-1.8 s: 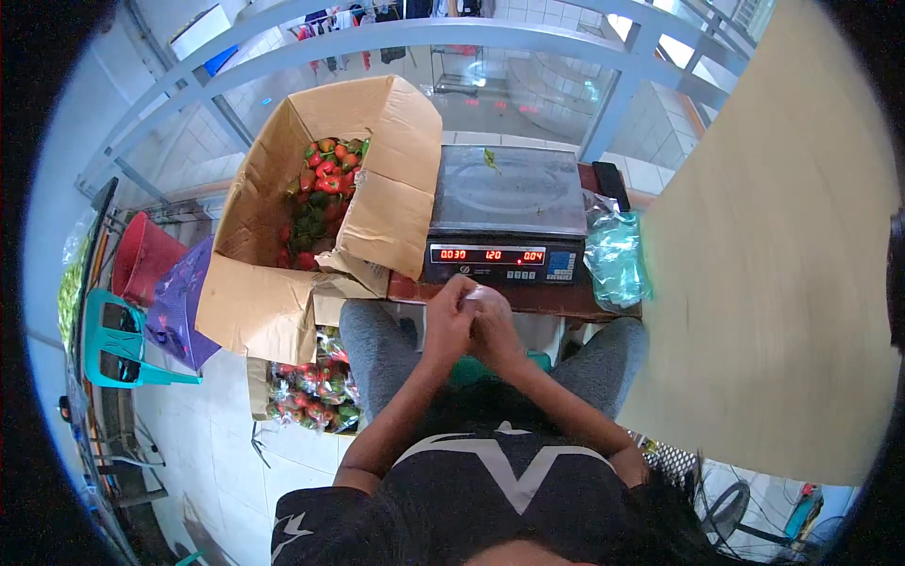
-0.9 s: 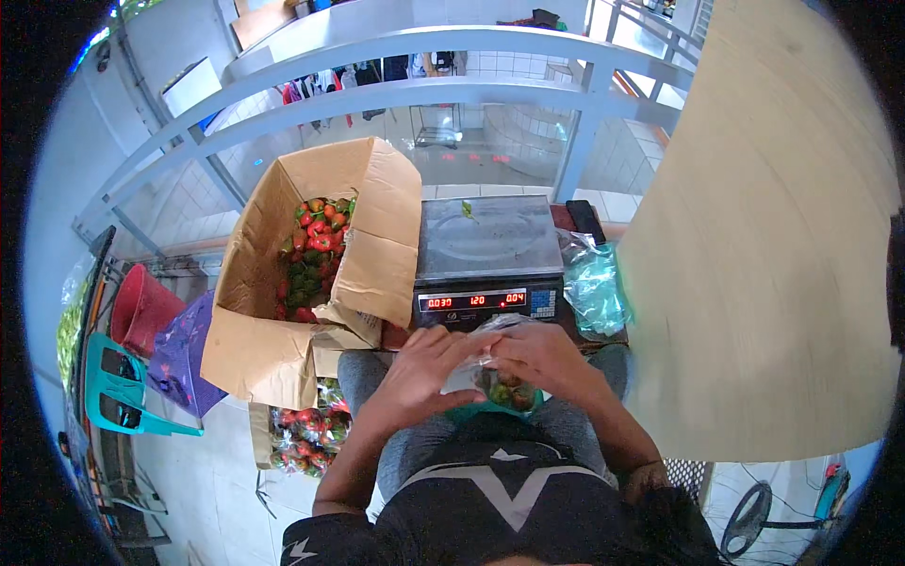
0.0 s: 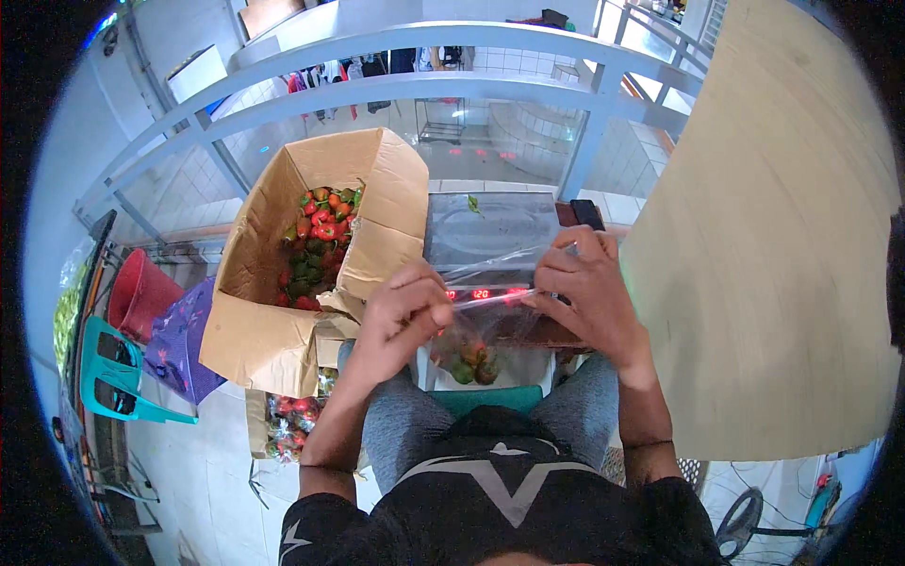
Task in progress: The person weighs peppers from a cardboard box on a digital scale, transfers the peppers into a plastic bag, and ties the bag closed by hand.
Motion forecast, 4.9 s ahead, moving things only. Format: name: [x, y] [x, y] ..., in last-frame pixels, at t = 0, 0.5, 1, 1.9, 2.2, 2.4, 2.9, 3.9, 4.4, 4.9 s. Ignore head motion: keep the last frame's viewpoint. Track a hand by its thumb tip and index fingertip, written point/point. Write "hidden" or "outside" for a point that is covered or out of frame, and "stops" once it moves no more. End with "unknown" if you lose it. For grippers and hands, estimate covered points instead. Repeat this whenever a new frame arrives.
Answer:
clear plastic bag of peppers: [478, 337] [509, 329] [486, 329] [495, 317] [498, 319] [497, 308] [492, 292] [500, 294] [508, 314] [506, 313]
left hand: [448, 306]/[440, 309] [446, 305]/[435, 299] [438, 306]/[426, 305] [495, 273]/[480, 267] [502, 277]/[487, 270] [482, 266]/[463, 256] [501, 236]/[490, 231] [507, 272]/[509, 260] [517, 301]/[517, 302] [495, 291]/[493, 310]
right hand: [534, 298]/[553, 283] [567, 295]/[571, 290] [551, 307]/[561, 292] [525, 282]/[517, 258] [519, 274]/[514, 259] [551, 256]/[549, 245] [522, 241]/[528, 240] [495, 265]/[491, 239] [493, 233]/[479, 235] [567, 221]/[539, 191]

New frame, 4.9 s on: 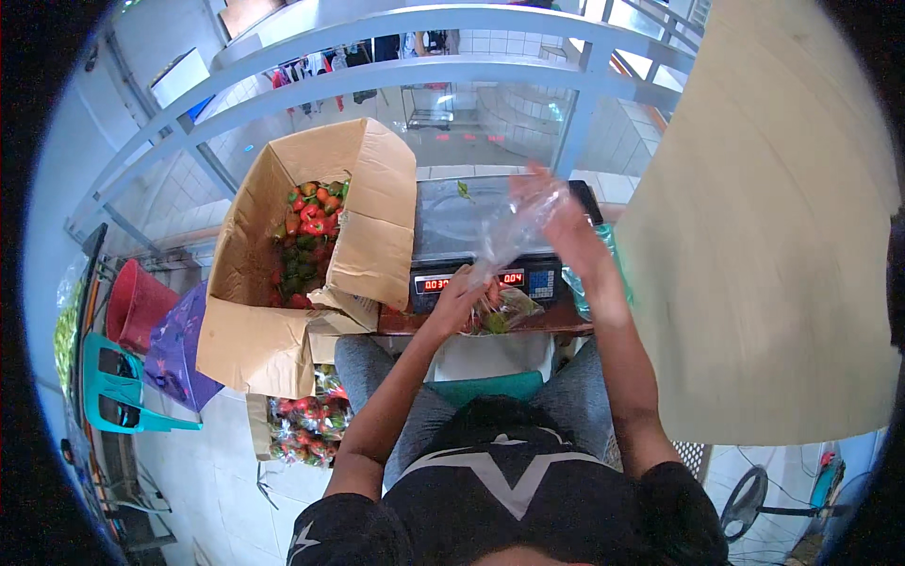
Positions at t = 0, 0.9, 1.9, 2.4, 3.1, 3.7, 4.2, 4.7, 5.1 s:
clear plastic bag of peppers: [502, 300] [498, 330] [486, 299] [469, 288] [475, 319] [545, 247] [501, 275] [546, 334] [559, 315]
left hand: [490, 278]/[489, 297] [497, 304]/[498, 315] [485, 292]/[483, 282] [471, 287]/[467, 277] [487, 306]/[480, 295] [533, 242]/[521, 238] [500, 254]/[490, 250] [553, 329]/[547, 311] [550, 275]/[551, 270]
right hand: [561, 204]/[530, 174] [483, 262]/[462, 226] [498, 275]/[501, 268] [536, 296]/[544, 296] [635, 288]/[633, 281] [484, 300]/[484, 293] [521, 295]/[522, 283] [568, 292]/[565, 292] [550, 274]/[519, 268]

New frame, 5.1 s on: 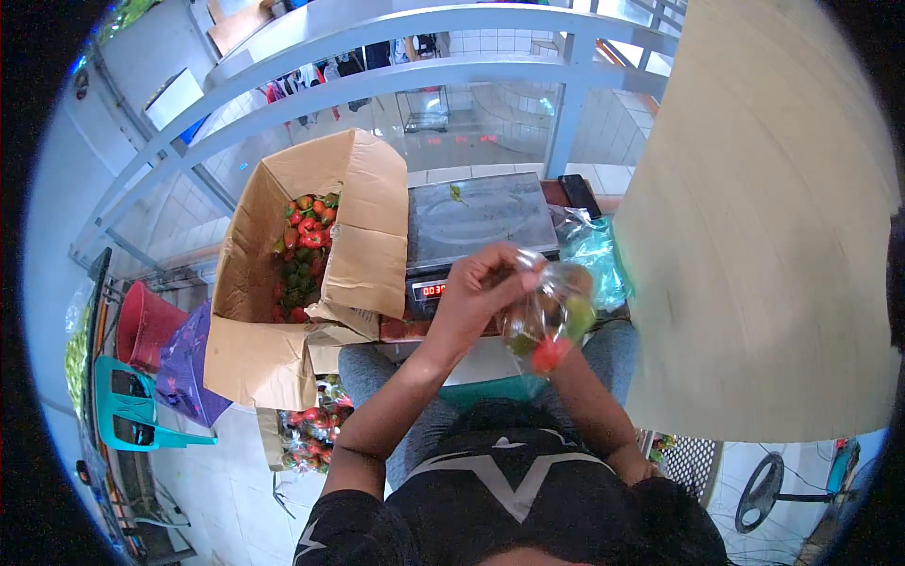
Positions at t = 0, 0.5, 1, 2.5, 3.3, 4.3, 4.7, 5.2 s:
clear plastic bag of peppers: [547, 317] [504, 284] [507, 299] [518, 290] [504, 303] [496, 323] [496, 322] [489, 325]
left hand: [532, 279]/[533, 273] [493, 266]/[481, 266] [506, 290]/[495, 284] [536, 313]/[530, 272] [507, 301]/[500, 279] [489, 293]/[497, 282] [491, 299]/[485, 292] [494, 293]/[485, 290]
right hand: [538, 275]/[507, 271] [492, 299]/[490, 300] [529, 284]/[532, 278] [536, 278]/[542, 263] [517, 296]/[521, 282] [504, 303]/[509, 290] [504, 304]/[508, 296] [499, 310]/[495, 294]

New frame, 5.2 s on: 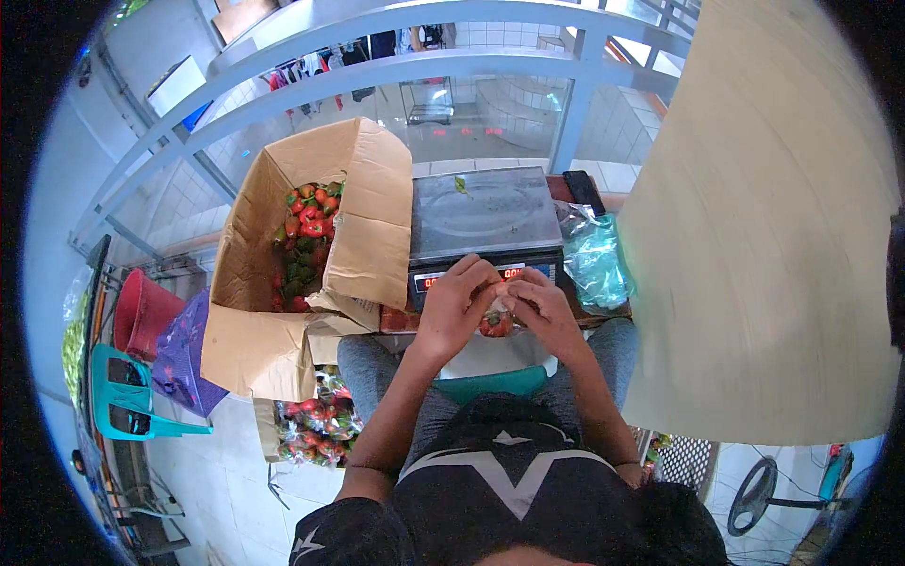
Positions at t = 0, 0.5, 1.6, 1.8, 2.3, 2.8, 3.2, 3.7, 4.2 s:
clear plastic bag of peppers: [495, 318] [485, 326] [508, 344] [510, 352] [481, 341] [467, 351] [423, 365] [329, 422] [313, 421]
empty clear plastic bag: [574, 216] [574, 216] [574, 216] [574, 216] [574, 216] [574, 216] [574, 216] [574, 216] [585, 232]
left hand: [501, 287]/[492, 283] [483, 274]/[476, 274] [506, 328]/[504, 320] [505, 333]/[505, 322] [468, 312]/[480, 317] [448, 322]/[465, 323] [393, 344]/[415, 343] [314, 419]/[322, 412] [301, 427]/[307, 421]
right hand: [505, 303]/[501, 288] [495, 306]/[495, 294] [502, 313]/[512, 308] [504, 309]/[515, 305] [597, 316]/[603, 318] [610, 301]/[615, 297] [617, 289]/[627, 287] [590, 281]/[602, 275] [612, 249]/[608, 257]

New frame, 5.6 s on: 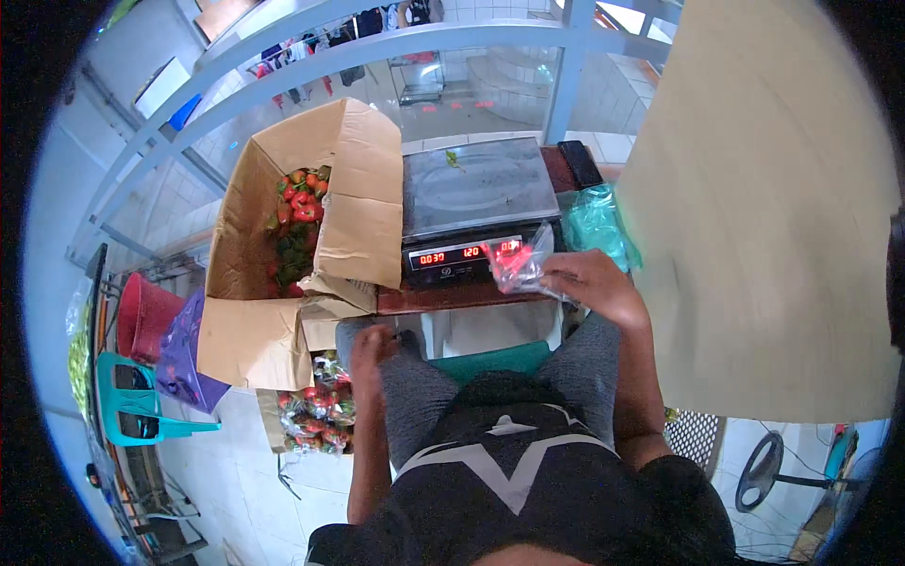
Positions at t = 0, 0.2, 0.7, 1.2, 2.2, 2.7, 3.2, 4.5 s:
empty clear plastic bag: [523, 265] [496, 298] [487, 275] [480, 285] [503, 283] [478, 330] [498, 316] [496, 320]
left hand: [373, 334]/[379, 325] [466, 295]/[459, 276] [447, 262]/[460, 259] [450, 271]/[469, 266] [441, 269]/[440, 267] [487, 292]/[487, 298] [487, 293]/[482, 302] [486, 294]/[478, 293]
right hand: [547, 279]/[549, 271] [522, 308]/[518, 295] [549, 290]/[547, 268] [534, 265]/[535, 226] [532, 261]/[539, 268] [492, 301]/[506, 291] [500, 291]/[505, 292] [500, 294]/[500, 294]

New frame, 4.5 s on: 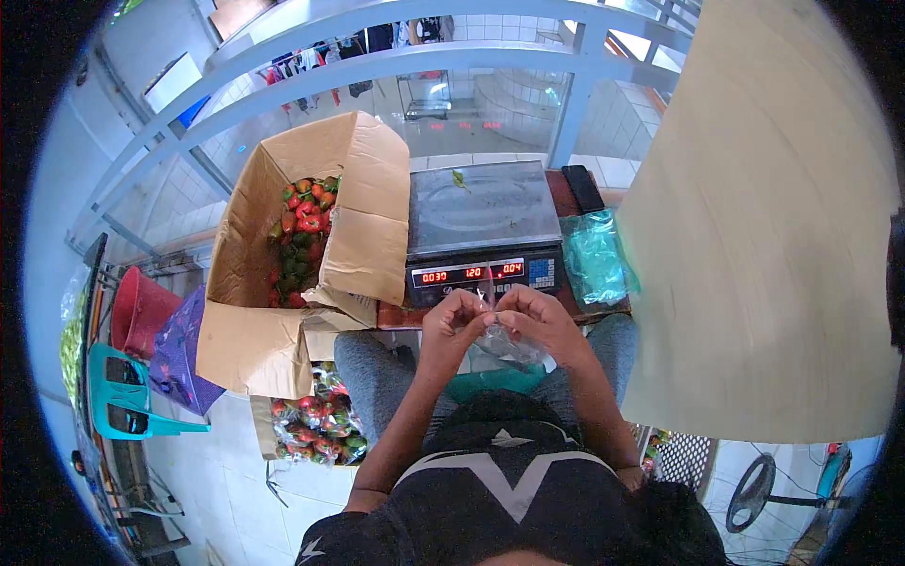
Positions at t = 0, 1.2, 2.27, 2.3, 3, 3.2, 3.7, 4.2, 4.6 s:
empty clear plastic bag: [499, 340] [519, 343] [515, 320] [515, 323] [496, 300] [497, 295] [495, 304] [505, 301] [499, 307]
left hand: [490, 314]/[482, 313] [491, 326]/[494, 311] [495, 321]/[481, 321] [494, 320]/[484, 318] [479, 318]/[474, 311] [480, 313]/[472, 310] [460, 307]/[466, 307] [477, 325]/[460, 330] [479, 316]/[463, 329]
right hand: [504, 315]/[504, 314] [511, 324]/[515, 315] [537, 298]/[535, 284] [535, 302]/[532, 288] [530, 303]/[529, 301] [532, 286]/[529, 288] [527, 300]/[525, 289] [535, 293]/[534, 288] [527, 292]/[529, 279]

